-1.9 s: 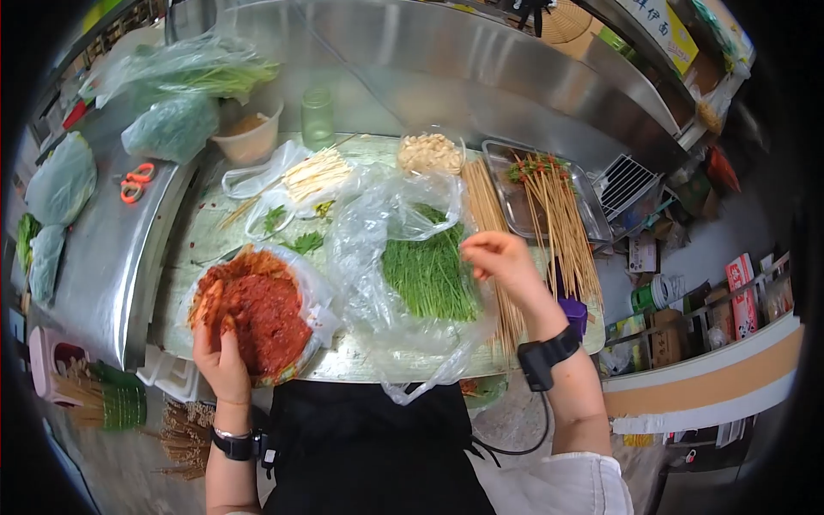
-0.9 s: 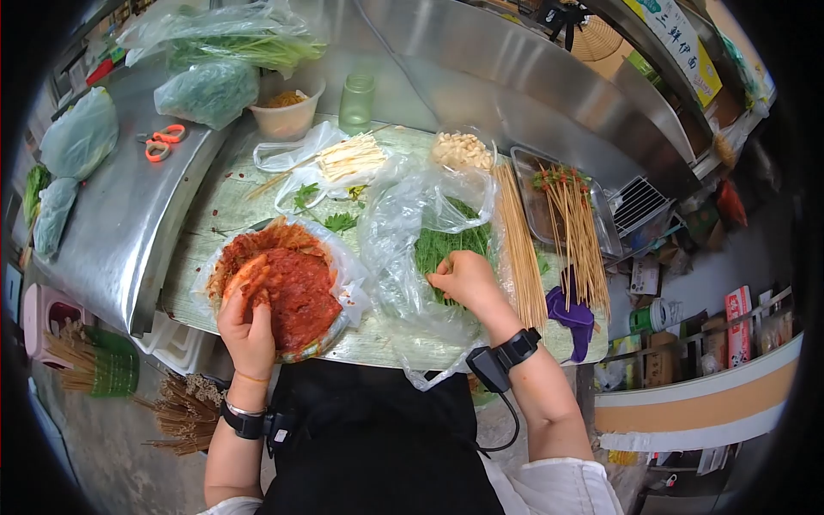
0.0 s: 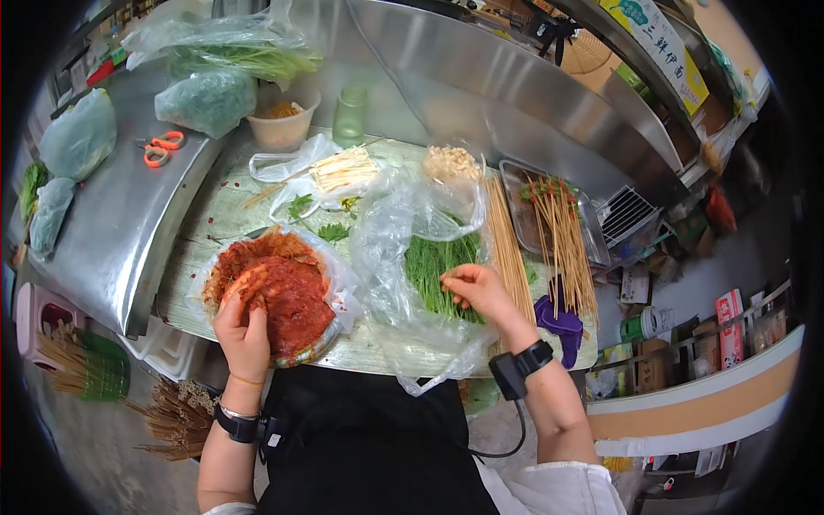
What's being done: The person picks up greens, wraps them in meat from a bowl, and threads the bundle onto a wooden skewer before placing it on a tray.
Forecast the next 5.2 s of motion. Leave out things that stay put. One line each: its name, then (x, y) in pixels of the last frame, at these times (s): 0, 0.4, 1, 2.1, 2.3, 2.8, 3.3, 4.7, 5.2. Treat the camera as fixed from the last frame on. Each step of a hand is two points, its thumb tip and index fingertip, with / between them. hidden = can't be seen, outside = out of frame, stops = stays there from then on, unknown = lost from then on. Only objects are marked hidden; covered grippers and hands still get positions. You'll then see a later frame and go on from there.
small bunch of green sprigs: (444, 277) (459, 275) (388, 297) (320, 284) (335, 291) (353, 303) (344, 308) (295, 294) (284, 289)
piece of red marinated meat: hidden hidden hidden hidden hidden (245, 263) (224, 265) (282, 302) (276, 298)
left hand: (255, 305)/(258, 278) (256, 305)/(260, 280) (361, 300)/(371, 270) (242, 290)/(246, 272) (219, 302)/(223, 289) (247, 283)/(245, 277) (233, 273)/(237, 266) (278, 311)/(284, 290) (273, 304)/(274, 287)
right hand: (449, 281)/(444, 281) (466, 280)/(462, 276) (412, 305)/(406, 296) (336, 287)/(337, 269) (355, 292)/(359, 277) (374, 302)/(378, 292) (367, 308)/(371, 297) (310, 298)/(310, 287) (508, 260)/(517, 261)

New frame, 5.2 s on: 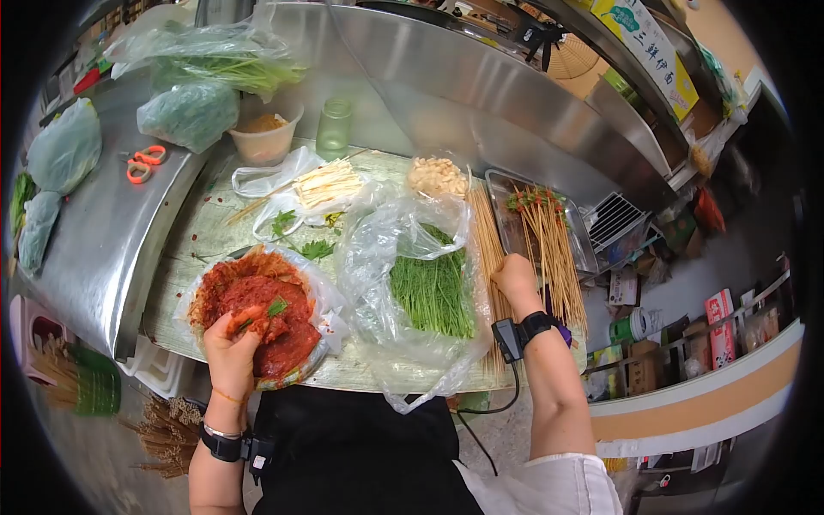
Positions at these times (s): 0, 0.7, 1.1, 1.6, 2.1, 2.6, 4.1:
small bunch of green sprigs: (269, 312) (268, 312) (259, 306) (260, 293) (260, 336) (264, 331) (250, 311)
piece of red marinated meat: (261, 321) (256, 319) (251, 315) (252, 312) (254, 340) (264, 336) (246, 327)
wooden skewer: hidden (495, 277) (527, 232) (378, 302) (367, 282) (395, 278) (353, 408)
wooden skewer: hidden (493, 280) (528, 242) (382, 309) (377, 306) (406, 304) (350, 411)
left hand: (259, 327)/(259, 310) (258, 327)/(258, 310) (250, 323)/(248, 303) (251, 316)/(247, 295) (255, 350)/(257, 325) (261, 351)/(261, 321) (241, 330)/(241, 315)
right hand: (495, 272)/(504, 274) (493, 273)/(497, 279) (529, 232)/(521, 239) (374, 309)/(366, 302) (361, 276)/(342, 294) (370, 277)/(352, 295) (298, 392)/(298, 380)

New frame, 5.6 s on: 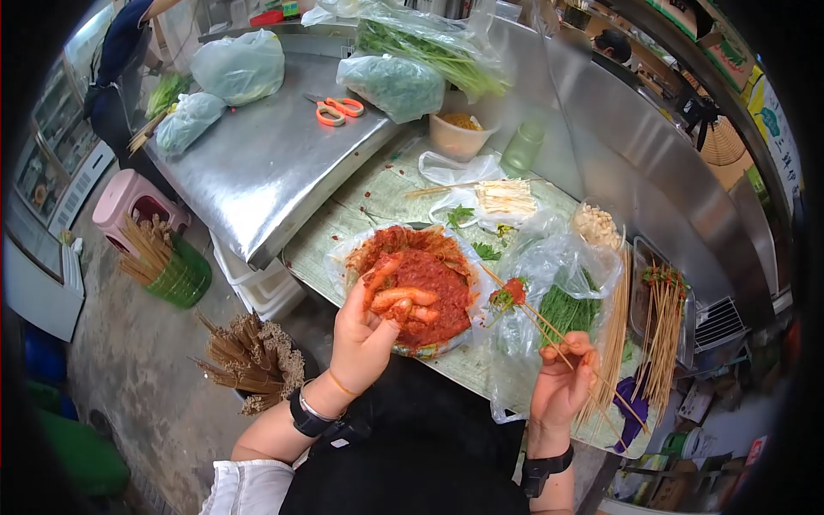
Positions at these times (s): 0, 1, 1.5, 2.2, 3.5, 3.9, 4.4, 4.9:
small bunch of green sprigs: (502, 299) (462, 326) (463, 323) (451, 309) (420, 287) (427, 285) (403, 250) (416, 278)
piece of red marinated meat: (514, 291) (468, 316) (467, 316) (449, 307) (416, 289) (421, 290) (398, 257) (408, 285)
wooden skewer: (564, 344) (527, 352) (518, 343) (509, 328) (506, 330) (520, 342) (533, 324) (509, 339)
wooden skewer: (561, 357) (529, 369) (531, 368) (526, 360) (527, 360) (558, 400) outside (524, 443)
left hand: (402, 310)/(395, 261) (443, 324)/(459, 302) (445, 326)/(457, 303) (441, 320)/(444, 295) (405, 292)/(418, 277) (404, 294)/(415, 278) (385, 264)/(401, 256) (395, 288)/(408, 277)
right hand: (593, 364)/(573, 349) (548, 366)/(539, 348) (542, 355)/(539, 330) (545, 343)/(534, 324) (550, 354)/(553, 326) (581, 388)/(576, 367) (593, 505)/(594, 501) (537, 439)/(530, 437)

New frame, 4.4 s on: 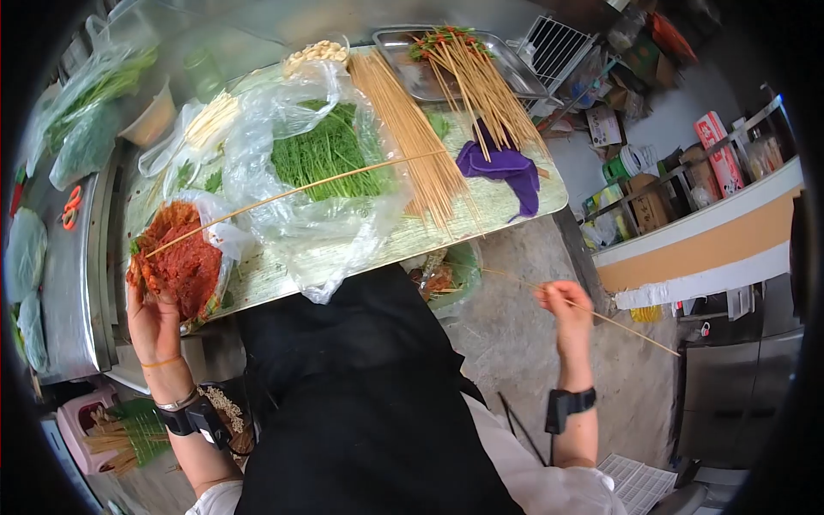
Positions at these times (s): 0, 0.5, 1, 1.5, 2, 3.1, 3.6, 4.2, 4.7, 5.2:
small bunch of green sprigs: (135, 255) (146, 262) (146, 249) (113, 266) (107, 274) (101, 266) (91, 272) (121, 270) (139, 262) (133, 267)
piece of red marinated meat: (138, 263) (147, 273) (146, 258) (115, 274) (110, 280) (103, 268) (92, 274) (122, 276) (140, 270) (133, 276)
wooden skewer: (296, 189) (273, 224) (295, 214) (248, 213) (196, 216) (214, 184) (204, 195) (220, 220) (234, 220) (228, 225)
wooden skewer: (582, 308) (448, 279) hidden hidden hidden hidden hidden hidden hidden hidden
wooden skewer: hidden hidden hidden (403, 121) (417, 123) (269, 197) (267, 198) (281, 223) (243, 226) (231, 228)
left hand: (133, 277)/(140, 259) (140, 288)/(144, 270) (146, 274)/(152, 254) (138, 284)/(136, 273) (138, 278)/(135, 261) (132, 274)/(134, 248) (123, 272)/(129, 249) (159, 272)/(165, 252) stops
right hand: (551, 288)/(549, 284) (455, 266)/(448, 270) (472, 170)/(467, 175) (402, 123)/(414, 132) (415, 124)/(422, 130) (318, 170)/(309, 164) (306, 174)/(297, 171) (296, 215)/(295, 208) (290, 201)/(285, 188) (283, 199)/(283, 196)

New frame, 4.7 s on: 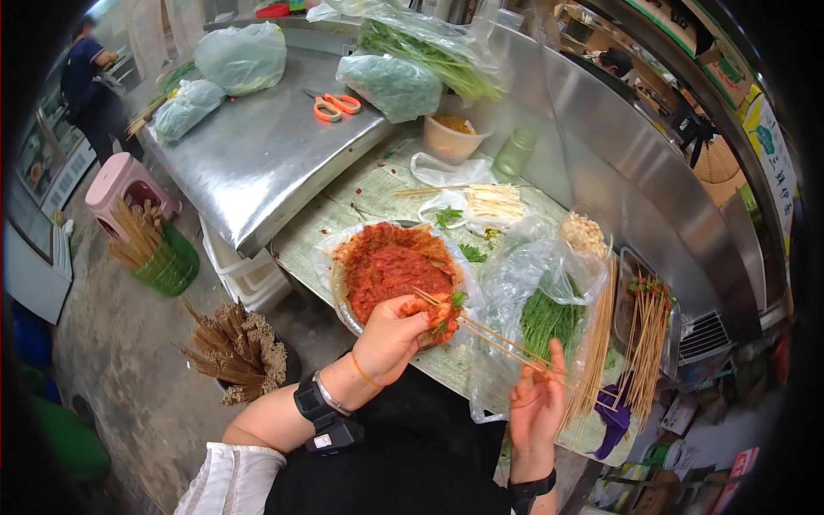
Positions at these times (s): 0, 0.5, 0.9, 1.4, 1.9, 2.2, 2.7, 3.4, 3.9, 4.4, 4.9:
small bunch of green sprigs: (452, 309) (446, 307) (494, 322) (661, 293) (661, 290) (661, 290) hidden hidden hidden hidden hidden
piece of red marinated meat: (445, 313) (438, 311) (490, 324) (660, 295) (660, 292) (660, 292) hidden hidden hidden hidden hidden
wooden skewer: (518, 348) (516, 350) (545, 373) (651, 344) hidden hidden hidden hidden hidden hidden hidden
wooden skewer: (520, 359) (516, 354) (543, 375) (649, 344) hidden hidden hidden hidden hidden hidden hidden
small bunch of green sprigs: hidden hidden hidden hidden hidden hidden (555, 329) (599, 344) (548, 335) (477, 319) (446, 334)
left hand: (435, 312)/(447, 302) (431, 310)/(444, 300) (425, 307)/(436, 292) (398, 266)/(402, 236) (397, 274)/(398, 247) (392, 278)/(397, 257) (395, 280)/(403, 260) (393, 282)/(403, 264) (420, 287)/(424, 278) (471, 330)/(476, 321) (434, 343)/(441, 331)
right hand: (553, 372)/(547, 352) (554, 370)/(551, 365) (581, 391)/(573, 379) (665, 332)/(662, 326) (570, 327)/(568, 327) (569, 329)/(565, 333) (562, 327)/(570, 330) (604, 349)/(597, 337) (558, 331)/(552, 324) (489, 325)/(498, 316) (463, 340)/(463, 329)

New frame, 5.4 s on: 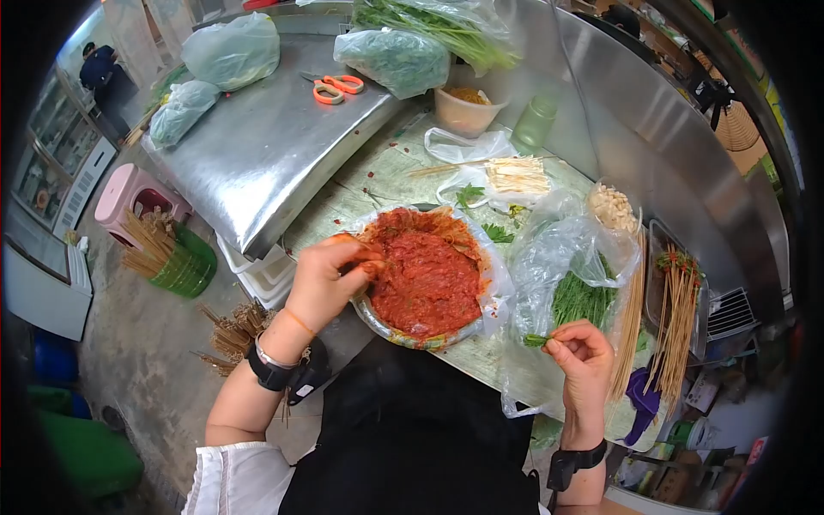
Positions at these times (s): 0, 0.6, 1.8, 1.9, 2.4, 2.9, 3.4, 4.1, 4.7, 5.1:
small bunch of green sprigs: (537, 340) (539, 357) (449, 295) (451, 289) (457, 282) (459, 286) (461, 254) (463, 286) (464, 294) (466, 303)
piece of red marinated meat: hidden (398, 265) (431, 277) (439, 294) (440, 285) (442, 290) (445, 264) (444, 290) (456, 300) (453, 307)
pair of wooden skewers: hidden hidden hidden hidden hidden (637, 314) (624, 312) (591, 318) (613, 328) (615, 321)
left hand: (373, 269)/(377, 255) (392, 278)/(392, 271) (439, 285)/(450, 277) (441, 294)/(452, 281) (437, 288)/(445, 271) (440, 292)/(447, 278) (443, 270)/(446, 249) (435, 298)/(444, 272) (443, 311)/(461, 281) (443, 307)/(463, 297)
right hand: (551, 346)/(560, 339) (552, 363)/(562, 358) (475, 304)/(477, 295) (474, 300)/(476, 293) (638, 296)/(639, 294) (637, 309)/(635, 318) (667, 306)/(658, 303) (624, 302)/(589, 318) (613, 301)/(579, 323) (607, 298)/(576, 320)

